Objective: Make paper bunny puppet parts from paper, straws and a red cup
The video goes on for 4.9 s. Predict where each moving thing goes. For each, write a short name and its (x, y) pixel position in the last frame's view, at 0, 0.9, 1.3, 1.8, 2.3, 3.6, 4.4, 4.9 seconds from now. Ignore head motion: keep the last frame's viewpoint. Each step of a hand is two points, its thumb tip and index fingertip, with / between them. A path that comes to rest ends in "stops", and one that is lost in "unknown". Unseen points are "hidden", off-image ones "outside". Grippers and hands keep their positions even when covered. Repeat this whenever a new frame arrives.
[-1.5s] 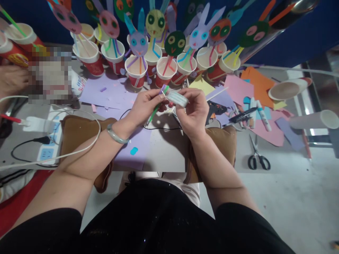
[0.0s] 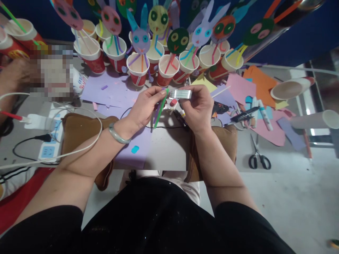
bundle of green and purple straws: (160, 108) (165, 110) (167, 112) (170, 111) (166, 112) (165, 117) (162, 116) (161, 115)
roll of clear tape: (182, 94) (175, 93) (174, 92) (178, 90) (177, 92) (175, 94) (174, 90) (176, 89)
left hand: (168, 89)/(166, 94) (167, 91)/(162, 91) (169, 93)/(162, 91) (169, 92)/(164, 91) (175, 92)/(165, 98) (176, 94)/(165, 96) (171, 86)/(156, 92) (168, 86)/(152, 93)
right hand: (177, 97)/(180, 91) (170, 101)/(173, 89) (164, 106)/(170, 109) (165, 108)/(170, 112) (161, 110)/(168, 114) (173, 95)/(172, 88) (258, 158)/(262, 165) (256, 163)/(265, 167)

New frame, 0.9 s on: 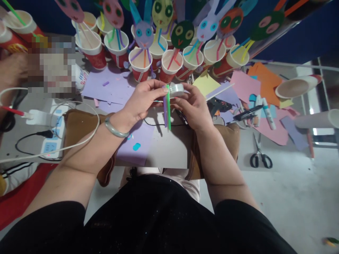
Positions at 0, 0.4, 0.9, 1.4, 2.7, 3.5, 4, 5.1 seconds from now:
bundle of green and purple straws: (167, 107) (169, 109) (173, 109) (168, 109) (168, 114) (164, 114) (163, 112) (168, 119)
roll of clear tape: (177, 90) (177, 89) (182, 87) (180, 89) (178, 91) (178, 86) (180, 85) (185, 86)
black-handled scissors: (260, 152) (260, 152) (260, 152) (260, 152) (260, 152) (261, 154) (263, 155) (181, 129)
left hand: (170, 88)/(164, 88) (172, 90)/(165, 88) (172, 89)/(167, 88) (178, 89)/(168, 95) (179, 91)/(168, 93) (175, 82)/(159, 89) (172, 82)/(155, 89) (177, 88)/(157, 94)
right hand: (173, 98)/(175, 86) (167, 103)/(173, 106) (168, 105)/(172, 109) (164, 107)/(170, 111) (176, 92)/(175, 85) (260, 157)/(264, 164) (257, 162)/(267, 166) (180, 145)/(179, 143)

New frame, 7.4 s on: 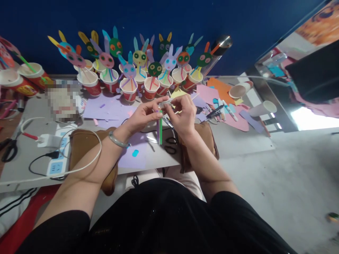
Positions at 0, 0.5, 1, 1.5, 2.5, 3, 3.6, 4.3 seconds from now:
bundle of green and purple straws: (160, 128) (160, 127) (160, 129) (158, 128) (156, 131) (158, 129) (159, 118) (157, 115)
roll of clear tape: (165, 104) (165, 104) (167, 105) (165, 107) (170, 113) (201, 122) (232, 131) (232, 131)
left hand: (165, 115)/(156, 116) (165, 115)/(157, 117) (168, 121)/(160, 119) (163, 111)/(156, 114) (163, 116)/(157, 117) (163, 111)/(157, 113) (162, 107)/(154, 108) (158, 100)/(154, 104)
right hand: (164, 103)/(171, 106) (170, 102)/(171, 106) (174, 104)/(173, 107) (170, 108)/(165, 106) (175, 116)/(169, 108) (223, 117)/(223, 113) (195, 112)/(195, 111) (155, 105)/(155, 104)

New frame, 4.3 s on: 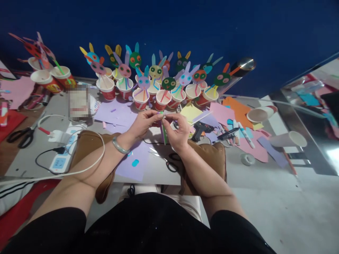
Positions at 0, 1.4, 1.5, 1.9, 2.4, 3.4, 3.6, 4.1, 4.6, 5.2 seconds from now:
bundle of green and purple straws: (164, 128) (161, 130) (161, 132) (162, 135) (163, 134) (164, 130) (165, 131) (165, 131) (161, 122) (158, 120)
left hand: (166, 115)/(162, 117) (170, 127)/(160, 127) (171, 127)/(160, 127) (171, 134)/(160, 131) (172, 136)/(161, 136) (172, 137)/(163, 136) (170, 137)/(161, 137) (168, 137)/(161, 136) (169, 127)/(165, 129) (165, 126)/(163, 121)
right hand: (163, 119)/(164, 117) (166, 117)/(165, 120) (165, 117)/(165, 120) (166, 117)/(164, 119) (168, 115)/(165, 120) (171, 111)/(165, 120) (166, 115)/(168, 122) (166, 114)/(166, 121) (181, 106)/(168, 111) (174, 164)/(176, 160)

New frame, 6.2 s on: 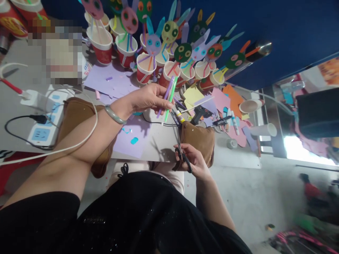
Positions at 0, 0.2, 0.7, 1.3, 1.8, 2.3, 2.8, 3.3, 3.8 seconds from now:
bundle of green and purple straws: (168, 98) (170, 101) (171, 103) stops
left hand: (175, 108)/(172, 104) (175, 111)/(172, 106) (176, 113)/(174, 107) (178, 115)/(175, 109) stops
right hand: (179, 165)/(176, 147) (175, 159)/(173, 145) (177, 159)/(172, 148) (177, 159)/(171, 148) (176, 160)/(170, 149) (177, 158)/(173, 150) (176, 158)/(173, 150) (179, 161)/(172, 150) (178, 160)/(173, 150)

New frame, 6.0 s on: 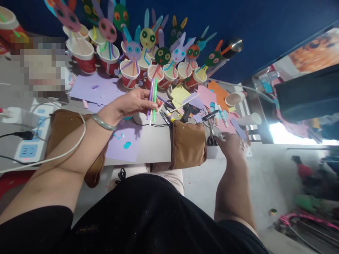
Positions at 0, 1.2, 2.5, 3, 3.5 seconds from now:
bundle of green and purple straws: (153, 100) (148, 91) stops
small black snips: (165, 119) (174, 101) (155, 116) stops
left hand: (159, 106)/(159, 103) (158, 99)/(155, 95) (155, 98)/(153, 94) stops
right hand: (209, 132)/(214, 134) (174, 98)/(177, 101) (155, 111)/(151, 125) stops

